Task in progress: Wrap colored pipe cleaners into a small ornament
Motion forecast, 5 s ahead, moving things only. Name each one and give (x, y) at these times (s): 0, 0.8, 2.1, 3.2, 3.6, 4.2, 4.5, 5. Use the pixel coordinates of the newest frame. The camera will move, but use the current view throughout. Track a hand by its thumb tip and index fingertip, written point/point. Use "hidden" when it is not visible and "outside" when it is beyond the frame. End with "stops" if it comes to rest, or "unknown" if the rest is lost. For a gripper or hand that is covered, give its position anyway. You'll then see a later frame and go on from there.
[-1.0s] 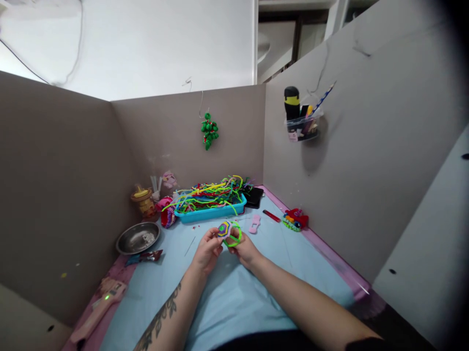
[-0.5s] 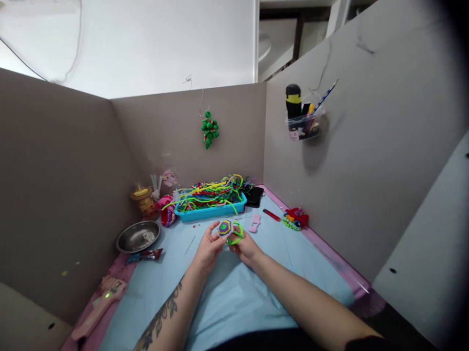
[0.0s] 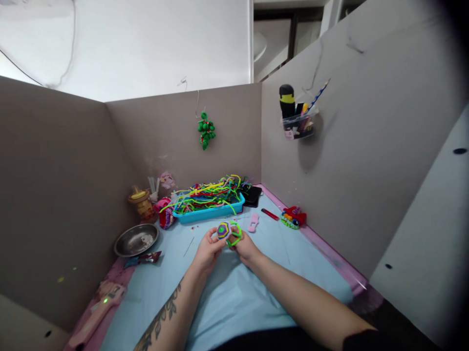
left hand: (227, 240)/(221, 229) (223, 234)/(216, 225) (224, 235)/(214, 223) (223, 234)/(212, 227) (224, 239)/(216, 229) (224, 242)/(219, 229) (224, 243)/(221, 229) (221, 240)/(220, 224)
right hand: (224, 235)/(228, 238) (227, 233)/(229, 231) (229, 237)/(223, 237) (234, 229)/(233, 232) (233, 228)/(233, 231) (231, 230)/(232, 232) stops

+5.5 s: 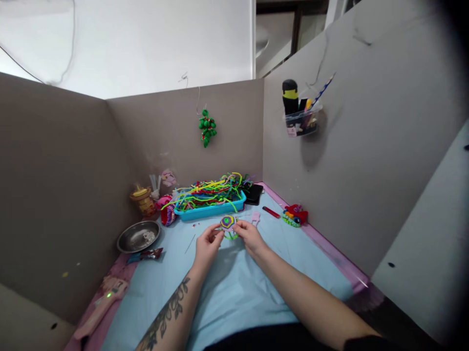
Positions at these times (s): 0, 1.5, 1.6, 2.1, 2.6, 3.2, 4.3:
right hand: (233, 226)/(236, 230) (227, 234)/(228, 234) (227, 234)/(227, 234) (229, 231)/(229, 232) (233, 226)/(234, 228) (232, 228)/(234, 229) (230, 229)/(231, 234)

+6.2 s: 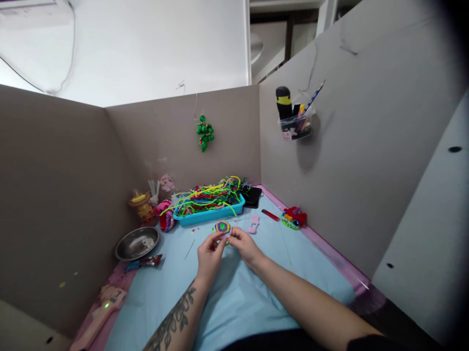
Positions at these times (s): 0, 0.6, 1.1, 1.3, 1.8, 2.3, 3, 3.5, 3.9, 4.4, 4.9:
left hand: (226, 240)/(224, 234) (225, 240)/(224, 234) (226, 240)/(225, 234) (226, 241)/(226, 235) (226, 241)/(227, 236) (229, 244)/(231, 239) (228, 241)/(228, 236) (226, 238)/(221, 236) (225, 237)/(216, 237) (220, 235)/(212, 240) (227, 238)/(219, 238)

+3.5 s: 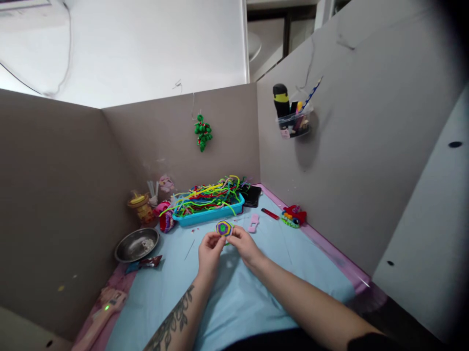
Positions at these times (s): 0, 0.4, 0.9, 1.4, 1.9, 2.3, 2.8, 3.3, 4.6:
multicolored pipe cleaner ornament: (224, 230) (224, 231) (219, 231) (224, 230) (219, 229) (209, 227) (218, 233) stops
flat pink thread bobbin: (253, 223) (253, 223) (253, 223) (253, 223) (253, 223) (253, 223) (241, 230) (228, 237) (222, 237)
left hand: (225, 238)/(220, 236) (224, 237)/(215, 238) (219, 235)/(211, 240) (226, 238)/(219, 238) (220, 235)/(214, 236) (211, 231)/(205, 234) (218, 238)/(214, 237) (228, 247)/(227, 229) (222, 238)/(220, 235)
right hand: (227, 237)/(226, 236) (226, 238)/(224, 235) (229, 234)/(227, 232) (229, 232)/(228, 235) (240, 224)/(240, 223) (260, 212)/(260, 212) (253, 233)/(254, 233) (227, 231)/(224, 235) (226, 239)/(228, 237)

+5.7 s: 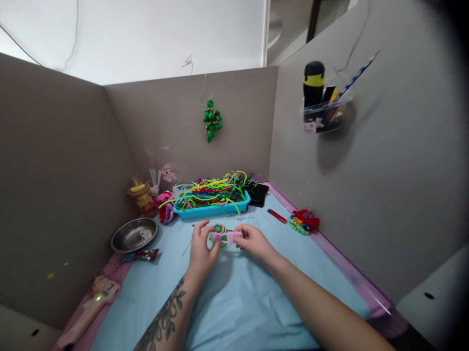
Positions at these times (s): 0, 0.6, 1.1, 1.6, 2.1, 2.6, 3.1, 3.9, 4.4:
flat pink thread bobbin: (226, 237) (230, 239) (230, 243) (229, 240) (226, 250) (228, 247) (226, 241) (214, 238) (221, 254)
left hand: (220, 237)/(218, 231) (225, 244)/(231, 240) (226, 245)/(230, 244) (223, 246)/(227, 247) (226, 240)/(230, 242) (233, 247)/(231, 243) (227, 244)/(225, 242) (216, 235)/(214, 241) (229, 248)/(224, 255)
right hand: (234, 239)/(234, 236) (232, 243)/(231, 244) (231, 246)/(229, 247) (237, 241)/(231, 242) (234, 242)/(232, 241) (240, 244)/(232, 242) (237, 236)/(237, 237) (236, 238)/(235, 240) (225, 260)/(220, 255)

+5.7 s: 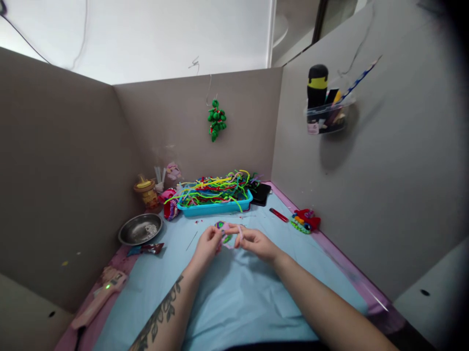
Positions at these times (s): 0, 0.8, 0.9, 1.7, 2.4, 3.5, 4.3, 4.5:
flat pink thread bobbin: (228, 240) (215, 238) (223, 240) (218, 230) (207, 236) (171, 230) stops
left hand: (223, 231)/(220, 238) (211, 235)/(213, 231) (223, 240)/(223, 236) (208, 226)/(207, 226) (197, 231)/(196, 234) (217, 230)/(216, 224) (221, 231)/(218, 223) (223, 231)/(222, 224)
right hand: (241, 243)/(237, 247) (274, 204)/(273, 208) (278, 203)/(278, 207) (270, 226)/(267, 232) (268, 208)/(266, 214) (239, 232)/(237, 236) (235, 230)/(232, 231) (236, 233)/(233, 234)

